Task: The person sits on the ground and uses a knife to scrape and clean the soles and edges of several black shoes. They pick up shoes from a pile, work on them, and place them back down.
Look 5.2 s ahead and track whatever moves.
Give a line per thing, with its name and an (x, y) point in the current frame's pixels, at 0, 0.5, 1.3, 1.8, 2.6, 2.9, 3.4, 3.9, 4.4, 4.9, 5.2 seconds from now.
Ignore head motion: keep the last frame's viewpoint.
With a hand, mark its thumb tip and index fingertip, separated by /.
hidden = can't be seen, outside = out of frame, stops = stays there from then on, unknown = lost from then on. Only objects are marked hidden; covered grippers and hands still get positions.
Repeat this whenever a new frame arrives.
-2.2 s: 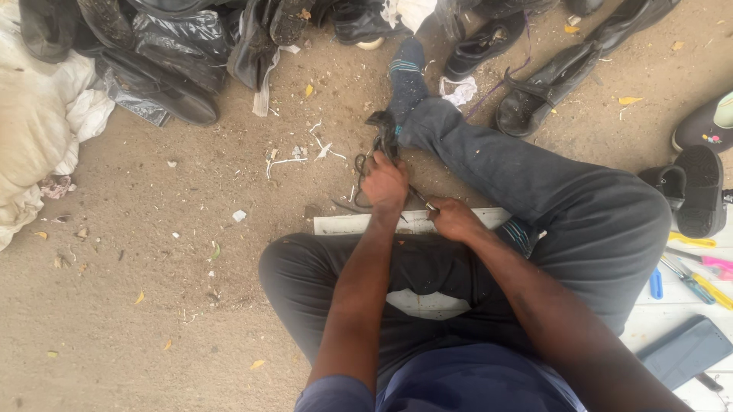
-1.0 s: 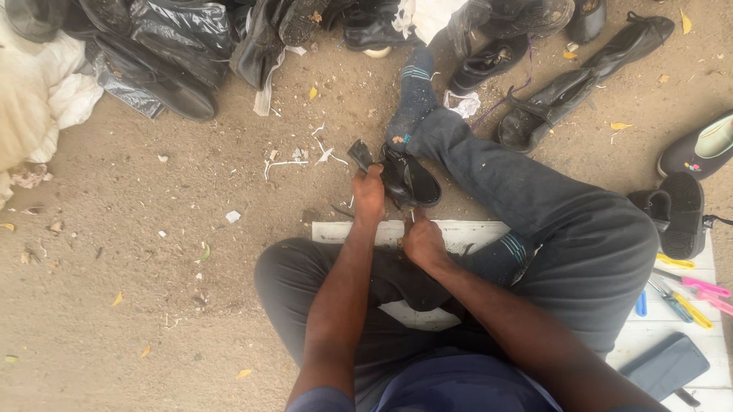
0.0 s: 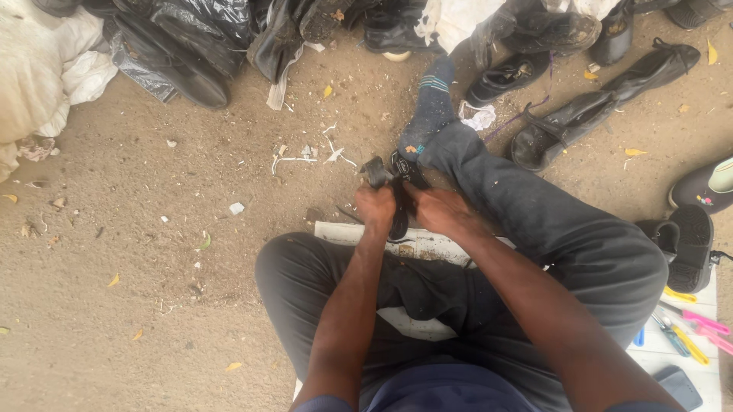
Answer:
knife with yellow handle: (410, 197) (435, 243) (438, 215) (438, 203) outside (473, 212) (457, 209) (457, 203) (429, 217) (391, 189) (425, 200)
black lace-up shoe with stitched sole: (408, 180) (411, 189) (411, 189) (411, 189) (414, 190) (288, 180) hidden hidden hidden hidden hidden
black shoe upper with laces: (387, 195) (381, 223) (354, 177) (362, 191) hidden hidden hidden hidden hidden hidden hidden
black leather shoe with strap: (392, 31) (392, 31) (392, 31) (392, 31) (392, 31) (392, 31) (392, 12) (357, 156) (377, 167) (381, 170) (381, 164)
left hand: (385, 185)/(384, 186) (381, 222)/(379, 216) (380, 186)/(363, 176) (377, 204)/(359, 192) (409, 194)/(399, 199) (252, 170)/(259, 172) (393, 36)/(391, 13) (357, 184)/(355, 178) (377, 196)/(373, 191) (377, 197)/(380, 189) (376, 188)/(375, 184)
right hand: (421, 208)/(409, 185) (460, 255)/(441, 237) (449, 231)/(443, 209) (435, 232)/(436, 205) (675, 172)/(686, 161) (475, 235)/(480, 214) (460, 229)/(465, 209) (455, 223)/(462, 203) (439, 234)/(437, 215) (408, 209)/(406, 194) (438, 230)/(435, 208)

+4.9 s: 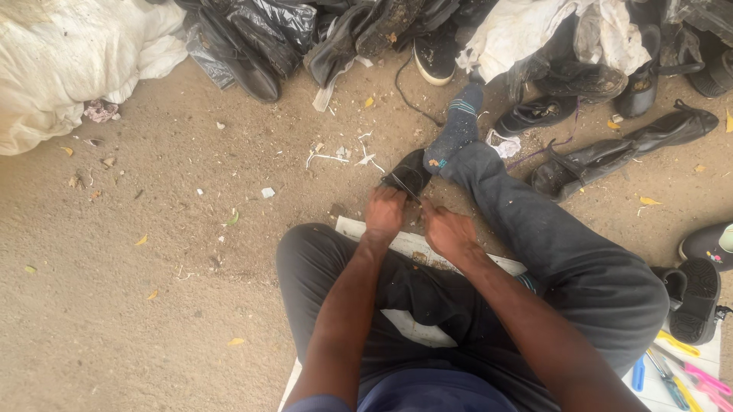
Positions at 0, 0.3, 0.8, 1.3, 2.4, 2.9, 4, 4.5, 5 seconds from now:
knife with yellow handle: (413, 196) (445, 210) (416, 205) (419, 217) (451, 233) (452, 256) (450, 242) (454, 243) (465, 241)
black leather shoe with strap: (407, 177) (408, 172) (406, 174) (406, 176) (431, 186) (434, 191) (448, 199) (450, 198) (425, 200)
left hand: (398, 202)/(402, 195) (399, 194)/(399, 189) (399, 189)/(398, 184) (397, 190)/(395, 183) (437, 210)/(438, 205) (448, 212)/(449, 207) (438, 185)/(434, 185) (444, 221)/(451, 209) (444, 218)/(437, 208)
right hand: (427, 217)/(427, 203) (453, 239)/(453, 219) (425, 223)/(425, 208) (425, 229)/(426, 211) (448, 244)/(445, 246) (452, 272)/(457, 263) (444, 255)/(459, 241) (449, 250)/(460, 239) (463, 258)/(469, 248)

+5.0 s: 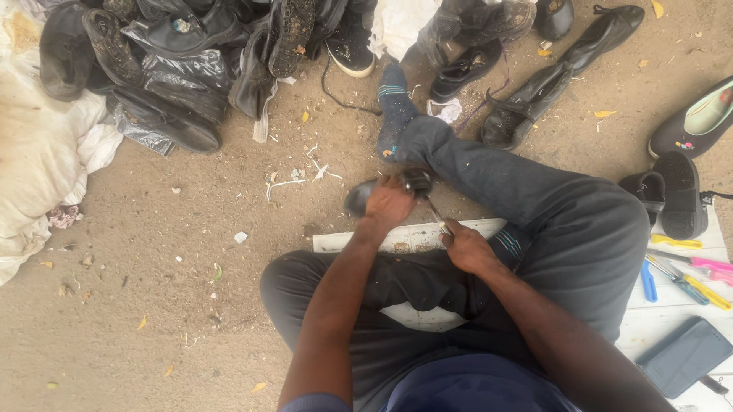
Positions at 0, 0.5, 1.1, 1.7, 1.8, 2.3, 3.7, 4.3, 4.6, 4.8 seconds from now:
knife with yellow handle: (439, 217) (410, 195) (406, 206) (397, 205) (401, 224) (408, 209) (384, 230) (440, 240) (446, 220) (434, 216)
black leather shoe with strap: (387, 192) (374, 193) (377, 190) (380, 187) (380, 186) (378, 188) (380, 186) (390, 173) (397, 175) (398, 177)
left hand: (412, 203)/(404, 195) (395, 181)/(391, 180) (386, 166)/(380, 170) (361, 162)/(361, 160) (358, 162)/(357, 160) (354, 162)/(355, 158) (349, 162)/(352, 157) (410, 196)/(396, 201) (413, 186)/(407, 198) (407, 192)/(405, 202)
right hand: (441, 235)/(446, 223) (410, 206)/(411, 204) (409, 218)/(410, 205) (398, 216)/(398, 215) (403, 231)/(402, 230) (409, 220)/(410, 220) (381, 243)/(380, 237) (443, 259)/(441, 257) (448, 229)/(450, 213) (434, 224)/(435, 209)

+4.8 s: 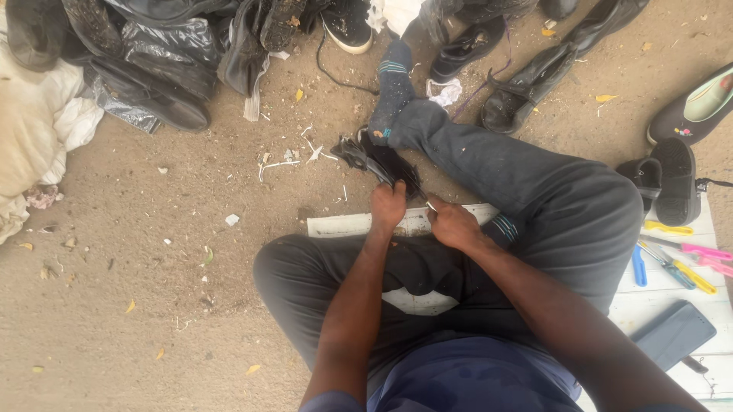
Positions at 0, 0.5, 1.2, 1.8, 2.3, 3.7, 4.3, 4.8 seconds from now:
knife with yellow handle: (428, 204) (415, 205) (414, 198) (383, 173) (407, 190) (402, 204) (509, 115) (522, 113)
black leather shoe with strap: (392, 165) (393, 165) (382, 173) (379, 171) (386, 164) (387, 170) (383, 165) (378, 181)
black shoe upper with strap: hidden hidden (351, 167) (363, 188) (373, 201) (358, 167) (470, 143) hidden
left hand: (401, 180)/(398, 190) (401, 181)/(405, 189) (363, 195)/(347, 164) (366, 169)/(361, 166) (372, 184)/(364, 183) (368, 175)/(355, 167) (380, 211)/(367, 198) (364, 187)/(356, 187)
right hand: (429, 212)/(430, 197) (414, 213)/(417, 206) (416, 213)/(416, 195) (389, 180)/(385, 162) (424, 203)/(412, 190) (410, 212)/(400, 196) (481, 161)/(479, 147) (516, 141)/(516, 133)

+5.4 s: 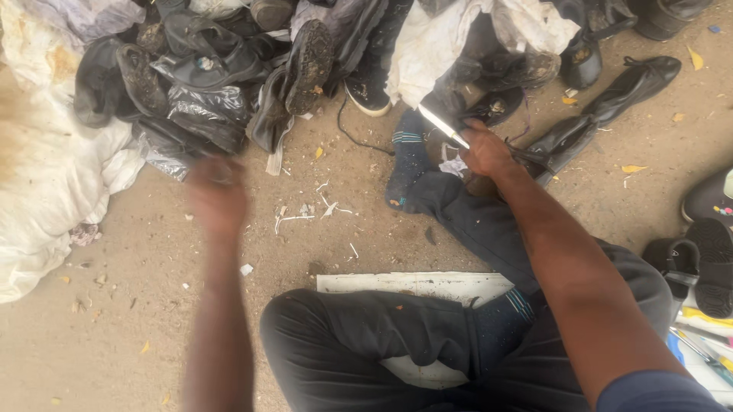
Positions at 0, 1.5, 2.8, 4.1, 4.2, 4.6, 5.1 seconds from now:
knife with yellow handle: (447, 129) (426, 262) (397, 241) (381, 273) (378, 265) (396, 274) (424, 288)
small black shoe with worn insole: (493, 110) (371, 221) (374, 222) (375, 220) (377, 221) (382, 225) (405, 226)
left hand: (231, 172)/(226, 171) (374, 247)/(367, 243) (381, 235)/(373, 231) (374, 230)/(367, 226) (376, 231)/(368, 228) (390, 247)/(386, 244) (417, 240)/(413, 248)
right hand: (461, 152)/(464, 134) (435, 277)/(437, 260) (407, 254)/(410, 247) (383, 278)/(380, 280) (380, 272)/(380, 276) (395, 278)/(396, 279) (427, 302)/(428, 303)

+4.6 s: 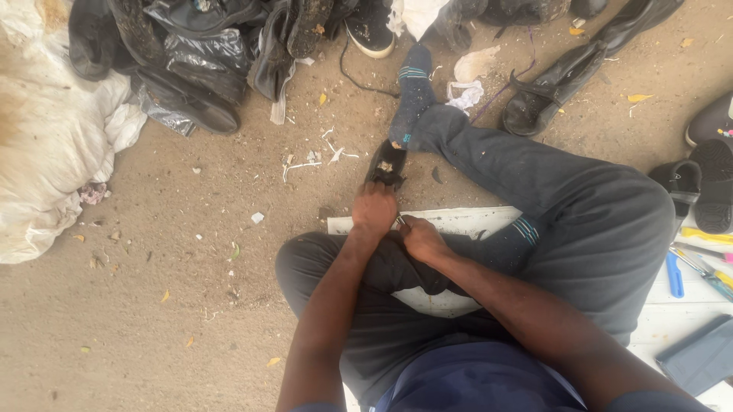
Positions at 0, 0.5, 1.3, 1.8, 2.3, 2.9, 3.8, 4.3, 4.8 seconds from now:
knife with yellow handle: (402, 221) (431, 230) (444, 242) (442, 219) (434, 185) (422, 184) (408, 225) (427, 204) (428, 220)
small black shoe with worn insole: (386, 169) (409, 168) (431, 187) (435, 178) (392, 181) (390, 181) (393, 174) (403, 168) (412, 170)
left hand: (394, 194)/(390, 191) (422, 183)/(419, 193) (420, 172)/(425, 171) (430, 195)/(439, 186) (415, 178)/(407, 178) (404, 167)/(400, 166) (381, 167)/(382, 164) (409, 188)/(403, 181) (419, 187)/(416, 184)
right hand: (401, 224)/(402, 226) (435, 244)/(435, 245) (441, 251)/(442, 251) (439, 229)/(435, 234) (442, 190)/(442, 190) (429, 194)/(430, 192) (417, 240)/(420, 237) (433, 212)/(434, 209) (430, 228)/(434, 235)

